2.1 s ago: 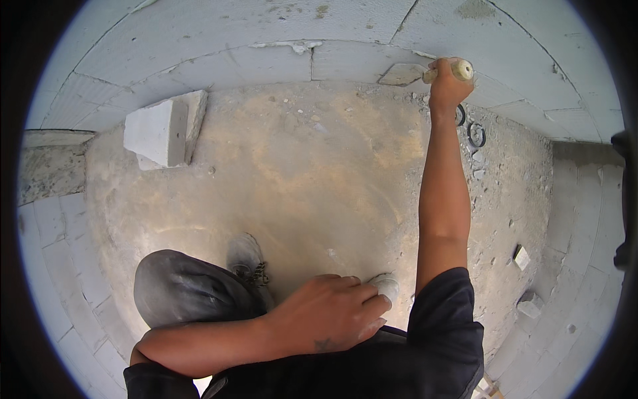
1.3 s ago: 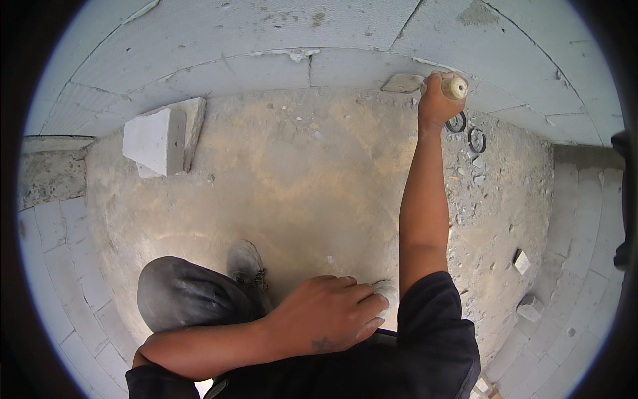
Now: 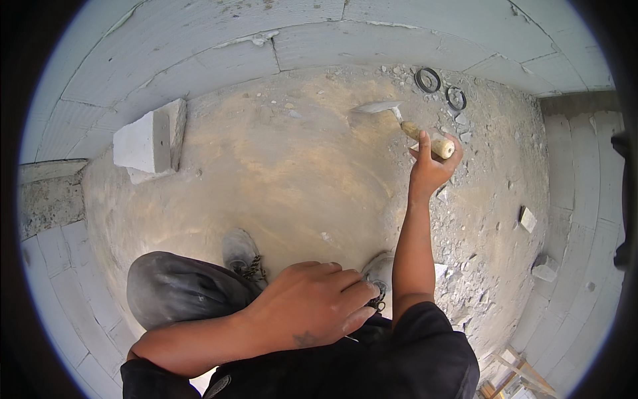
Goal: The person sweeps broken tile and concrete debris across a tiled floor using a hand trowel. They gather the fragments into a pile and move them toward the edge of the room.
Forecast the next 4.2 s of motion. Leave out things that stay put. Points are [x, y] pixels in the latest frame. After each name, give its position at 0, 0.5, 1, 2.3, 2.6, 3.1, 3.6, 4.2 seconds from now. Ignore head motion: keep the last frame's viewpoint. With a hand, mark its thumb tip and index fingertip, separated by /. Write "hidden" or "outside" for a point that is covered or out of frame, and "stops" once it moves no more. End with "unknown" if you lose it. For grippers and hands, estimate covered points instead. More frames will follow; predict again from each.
steel trowel with wooden handle: [399, 117] [420, 143] [400, 135] [366, 109] [372, 118] [363, 109] [418, 89] [380, 134]
left hand: [364, 317]/[370, 294] [366, 323]/[374, 300] [368, 326]/[377, 304] [369, 313]/[372, 290] [369, 321]/[374, 298] [376, 312]/[382, 289] [367, 320]/[374, 295] [371, 320]/[384, 294]
right hand: [423, 134]/[440, 135] [447, 163]/[442, 184] [411, 176]/[422, 161] [368, 133]/[377, 119] [386, 149]/[395, 135] [366, 135]/[377, 127] [408, 146]/[428, 129] [329, 112]/[338, 116]

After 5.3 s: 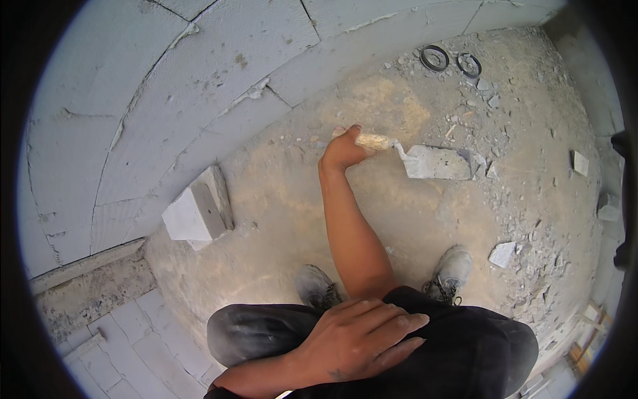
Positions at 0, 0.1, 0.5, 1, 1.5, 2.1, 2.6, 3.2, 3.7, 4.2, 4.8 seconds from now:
steel trowel with wooden handle: [410, 158] [340, 109] [344, 111] [269, 217] [414, 143] [346, 139] [263, 219] [386, 114] [475, 108] [351, 222] [383, 176]
thick black plastic ring: [434, 58] [434, 58] [434, 58] [434, 58] [434, 58] [434, 58] [434, 58] [461, 56] [468, 58] [490, 63] [490, 63]
thin black plastic ring: [469, 65] [469, 65] [469, 65] [469, 65] [469, 65] [469, 65] [469, 65] [476, 66] [480, 67] [490, 70] [490, 70]
broken tile and concrete debris: [481, 116] [481, 116] [481, 116] [481, 116] [481, 116] [481, 116] [481, 116] [481, 116] [488, 122] [504, 123] [504, 123]
left hand: [416, 342]/[424, 316] [416, 343]/[425, 319] [413, 344]/[421, 318] [428, 338]/[432, 315] [428, 344]/[431, 323] [424, 336]/[426, 313] [435, 330]/[433, 309] [434, 337]/[439, 315] [437, 338]/[443, 313] [431, 291]/[431, 271] [447, 273]/[450, 249]
right hand: [346, 124]/[346, 128] [321, 119]/[320, 124] [316, 125]/[318, 128] [293, 244]/[296, 234] [393, 165]/[392, 163] [351, 164]/[355, 153] [297, 236]/[291, 212] [394, 148]/[393, 135] [477, 122]/[476, 129] [381, 230]/[378, 215] [412, 176]/[408, 159]

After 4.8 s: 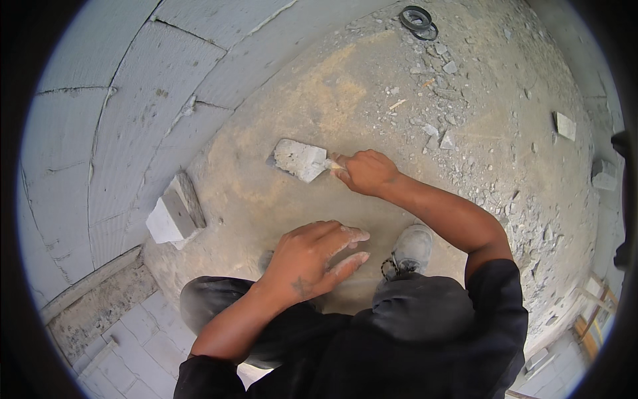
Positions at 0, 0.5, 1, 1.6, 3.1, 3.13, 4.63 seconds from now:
steel trowel with wooden handle: [316, 163] [320, 196] [462, 115] [537, 166] [444, 75] [454, 80] [335, 108]
thin black plastic ring: [424, 29] [424, 29] [424, 29] hidden [436, 27] [439, 27] [450, 31]
broken tile and concrete debris: [435, 84] [435, 84] [464, 104] [527, 135] [534, 95] stops
left hand: [359, 261]/[359, 237] [352, 270]/[352, 248] [345, 266]/[343, 245] [346, 259]/[344, 237] [359, 239]/[359, 221] [358, 240]/[358, 222] [357, 257]/[356, 234]
right hand: [344, 159]/[344, 141] [347, 204]/[344, 182] [464, 145]/[468, 138] [531, 176]/[522, 174] [461, 97]/[467, 91] [467, 102]/[473, 98] [388, 105]/[389, 87]

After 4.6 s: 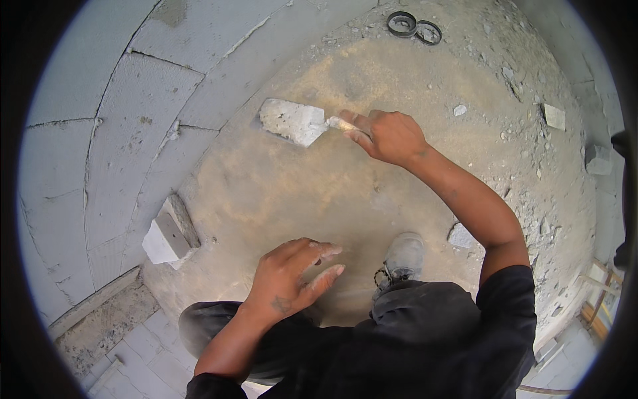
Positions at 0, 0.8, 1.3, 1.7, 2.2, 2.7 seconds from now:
steel trowel with wooden handle: [315, 123] [366, 95] [383, 65] [394, 72] [509, 125] [430, 103]
broken tile and concrete debris: [508, 88] [508, 88] [508, 88] [508, 88] [530, 122] [543, 105]
left hand: [340, 271]/[337, 249] [338, 274]/[336, 251] [339, 276]/[337, 252] [346, 275]/[345, 252] [326, 262]/[323, 241] [453, 184]/[448, 149]
right hand: [367, 115]/[368, 97] [376, 115]/[382, 103] [398, 91]/[405, 79] [402, 96]/[413, 83] [510, 135]/[504, 138] [463, 135]/[468, 124]

